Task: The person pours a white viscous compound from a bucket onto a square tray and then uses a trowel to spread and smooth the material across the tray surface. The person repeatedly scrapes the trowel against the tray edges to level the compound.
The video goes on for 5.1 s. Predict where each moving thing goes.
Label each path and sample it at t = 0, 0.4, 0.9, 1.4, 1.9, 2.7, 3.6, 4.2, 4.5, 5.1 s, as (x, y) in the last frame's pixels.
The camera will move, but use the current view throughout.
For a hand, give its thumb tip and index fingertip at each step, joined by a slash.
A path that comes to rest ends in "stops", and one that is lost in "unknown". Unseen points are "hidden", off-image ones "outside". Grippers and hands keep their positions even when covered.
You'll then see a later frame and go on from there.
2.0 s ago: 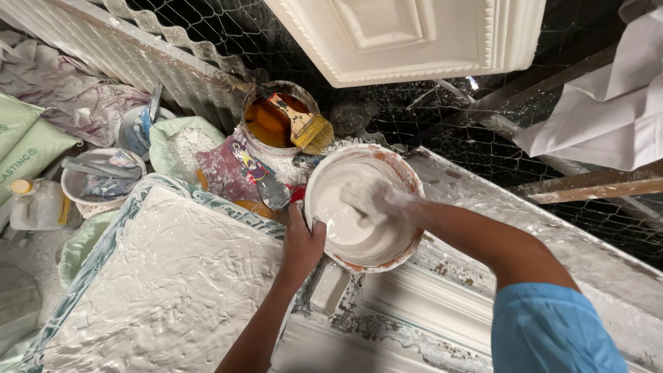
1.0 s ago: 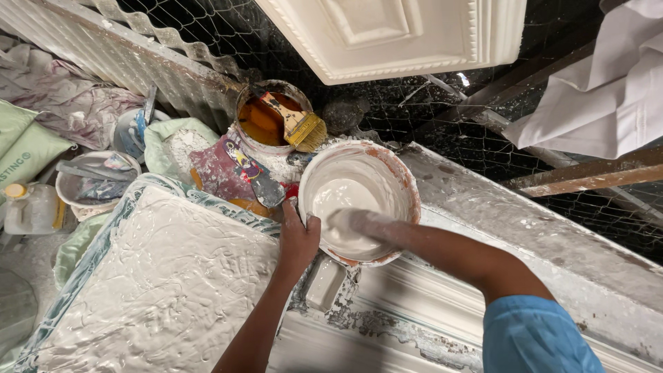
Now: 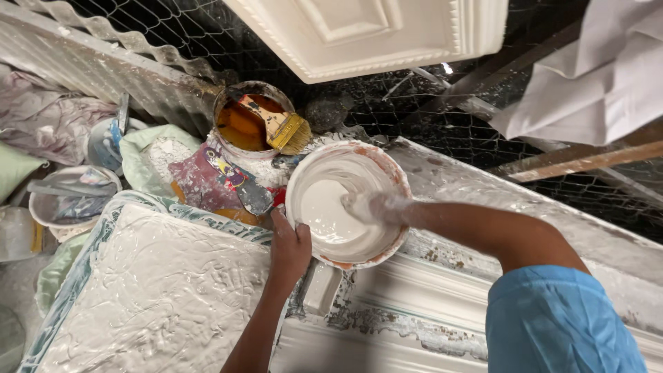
orange plaster-coated bucket: (348, 204) (348, 198) (345, 196) (347, 188) (252, 222) outside outside outside outside outside
left hand: (299, 224)/(285, 212) (299, 214)/(279, 198) (297, 210)/(271, 194) (299, 188)/(276, 177) (157, 235)/(157, 217) outside outside outside outside outside
right hand: (366, 210)/(368, 208) (323, 181)/(321, 186) (359, 180)/(359, 175) (395, 180)/(401, 178) (332, 215)/(332, 217) (71, 297)/(88, 287) (62, 311)/(81, 300) (58, 321)/(80, 311) (69, 310)/(93, 304) (106, 266)/(123, 270)

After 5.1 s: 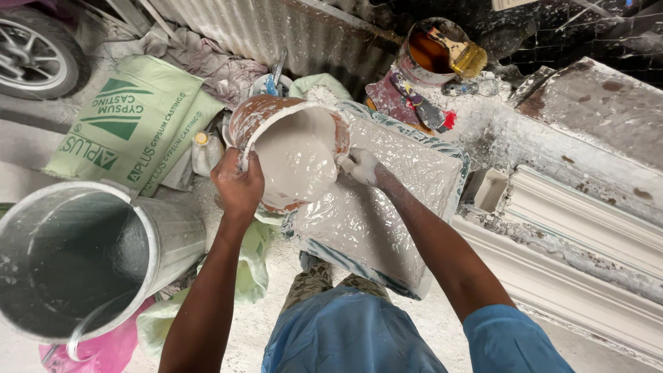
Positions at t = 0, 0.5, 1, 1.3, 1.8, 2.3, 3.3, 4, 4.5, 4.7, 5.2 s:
orange plaster-coated bucket: (289, 152) (309, 120) (322, 93) (334, 82) (372, 82) (422, 99) (474, 128) (454, 151) (434, 151) (422, 160) (410, 178)
left hand: (251, 153)/(248, 157) (272, 111)/(268, 115) (290, 80)/(284, 84) (299, 65)/(294, 70) (341, 65)/(341, 61) (398, 81)/(396, 80) (458, 116)/(455, 116) (439, 153)/(435, 155) (428, 174)/(426, 180) (421, 187)/(421, 190) (417, 217)/(420, 219)
right hand: (338, 157)/(341, 165) (351, 135)/(353, 147) (362, 115)/(363, 128) (370, 107)/(370, 115) (400, 116)/(399, 121) (441, 135)/(439, 143) (490, 163)/(485, 171) (479, 177)/(475, 183) (457, 164)/(454, 168) (446, 165)/(443, 167) (435, 175)/(431, 176)

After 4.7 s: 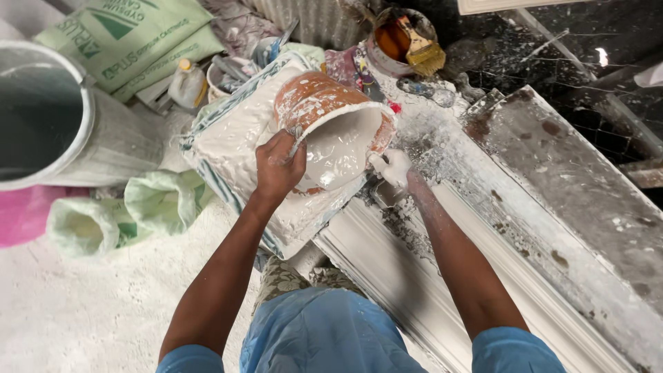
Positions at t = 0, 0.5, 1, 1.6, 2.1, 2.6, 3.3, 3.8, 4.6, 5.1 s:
orange plaster-coated bucket: (334, 131) (313, 142) (297, 156) (285, 167) (270, 174) (259, 178) (239, 149) (226, 125) (219, 88) (215, 110)
left hand: (302, 142)/(298, 143) (283, 166)/(281, 166) (269, 187)/(266, 188) (256, 208)/(252, 218) (249, 225)/(245, 237) (242, 235)/(237, 248) (222, 208)/(212, 223) (187, 187)/(176, 194) (166, 126)/(160, 134) (182, 122)/(175, 127)
right hand: (371, 156)/(371, 160) (356, 162)/(356, 164) (343, 173)/(345, 177) (331, 185)/(331, 185) (320, 191)/(320, 197) (311, 193)/(312, 200) (290, 172)/(289, 176) (279, 166)/(277, 154) (282, 127)/(278, 133) (317, 111)/(296, 100)

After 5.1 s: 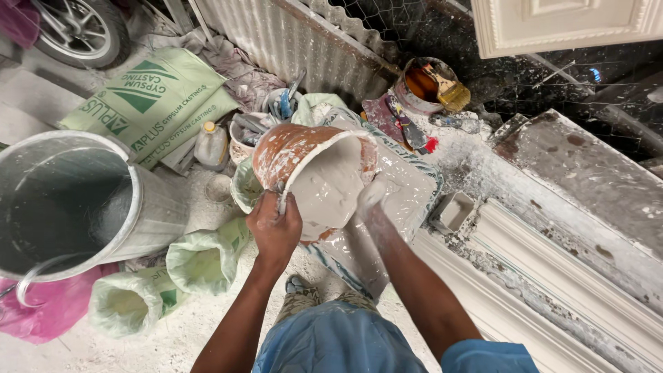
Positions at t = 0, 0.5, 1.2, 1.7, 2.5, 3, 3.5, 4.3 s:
orange plaster-coated bucket: (315, 178) (328, 194) (327, 180) (321, 185) (329, 165) (334, 183) (268, 168) (235, 177)
left hand: (287, 193)/(282, 199) (290, 195)/(288, 198) (282, 183)/(277, 193) (279, 187)/(275, 194) (304, 199)/(303, 204) (311, 212)/(308, 217) (231, 192)/(231, 196) (191, 210)/(191, 226)
right hand: (372, 159)/(350, 152) (308, 176)/(303, 164) (304, 179)/(300, 166) (306, 172)/(302, 158) (322, 173)/(317, 161) (301, 191)/(294, 180) (360, 198)/(345, 193) (316, 214)/(301, 196)

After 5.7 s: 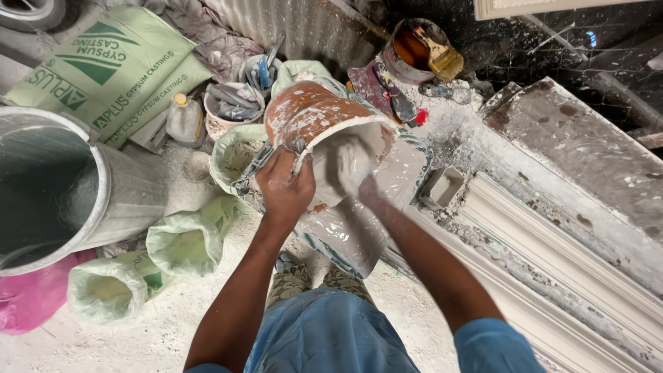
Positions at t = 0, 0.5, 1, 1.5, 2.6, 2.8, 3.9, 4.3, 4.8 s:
orange plaster-coated bucket: (331, 140) (339, 142) (262, 112) (333, 152) (333, 144) (307, 142) (306, 159) (311, 147) (275, 118)
left hand: (305, 155)/(299, 161) (309, 133)/(305, 135) (222, 130)/(221, 142) (291, 157)/(289, 161) (291, 157)/(288, 164) (268, 157)/(264, 164) (272, 163)/(266, 169) (268, 143)/(264, 150) (227, 138)/(227, 144)
right hand: (339, 150)/(334, 141) (312, 150)/(306, 148) (357, 147)/(356, 150) (322, 111)/(317, 114) (339, 146)/(337, 156) (375, 148)/(379, 164) (356, 156)/(342, 131) (313, 197)/(300, 193) (357, 148)/(359, 154)

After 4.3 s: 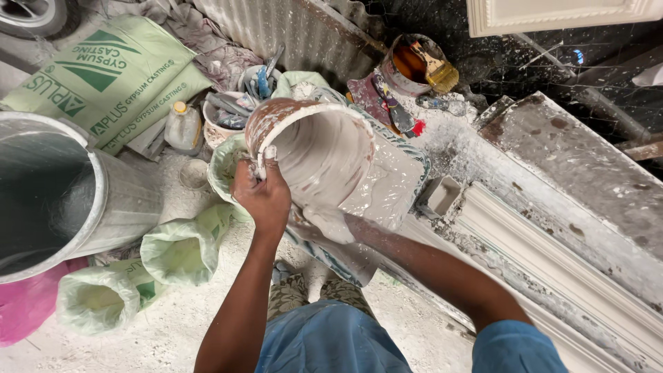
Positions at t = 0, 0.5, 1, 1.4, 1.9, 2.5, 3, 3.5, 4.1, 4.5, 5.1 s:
orange plaster-coated bucket: (312, 156) (277, 128) (283, 143) (331, 175) (315, 163) (268, 144) (261, 142) (328, 163) (335, 161) (354, 107) (499, 131)
left hand: (270, 152)/(266, 159) (229, 146)/(230, 152) (234, 162)/(233, 165) (292, 175)/(291, 171) (282, 175)/(278, 167) (231, 168)/(231, 179) (221, 167)/(221, 180) (289, 159)/(287, 161) (308, 156)/(302, 155) (306, 128)/(300, 123) (459, 128)/(450, 122)
right hand: (311, 206)/(299, 202) (356, 158)/(358, 164) (384, 135)/(379, 137) (291, 163)/(280, 162) (309, 180)/(307, 186) (361, 135)/(360, 142) (372, 114)/(354, 127) (303, 208)/(294, 194) (322, 219)/(315, 204) (425, 182)/(421, 195) (541, 240)/(536, 257)

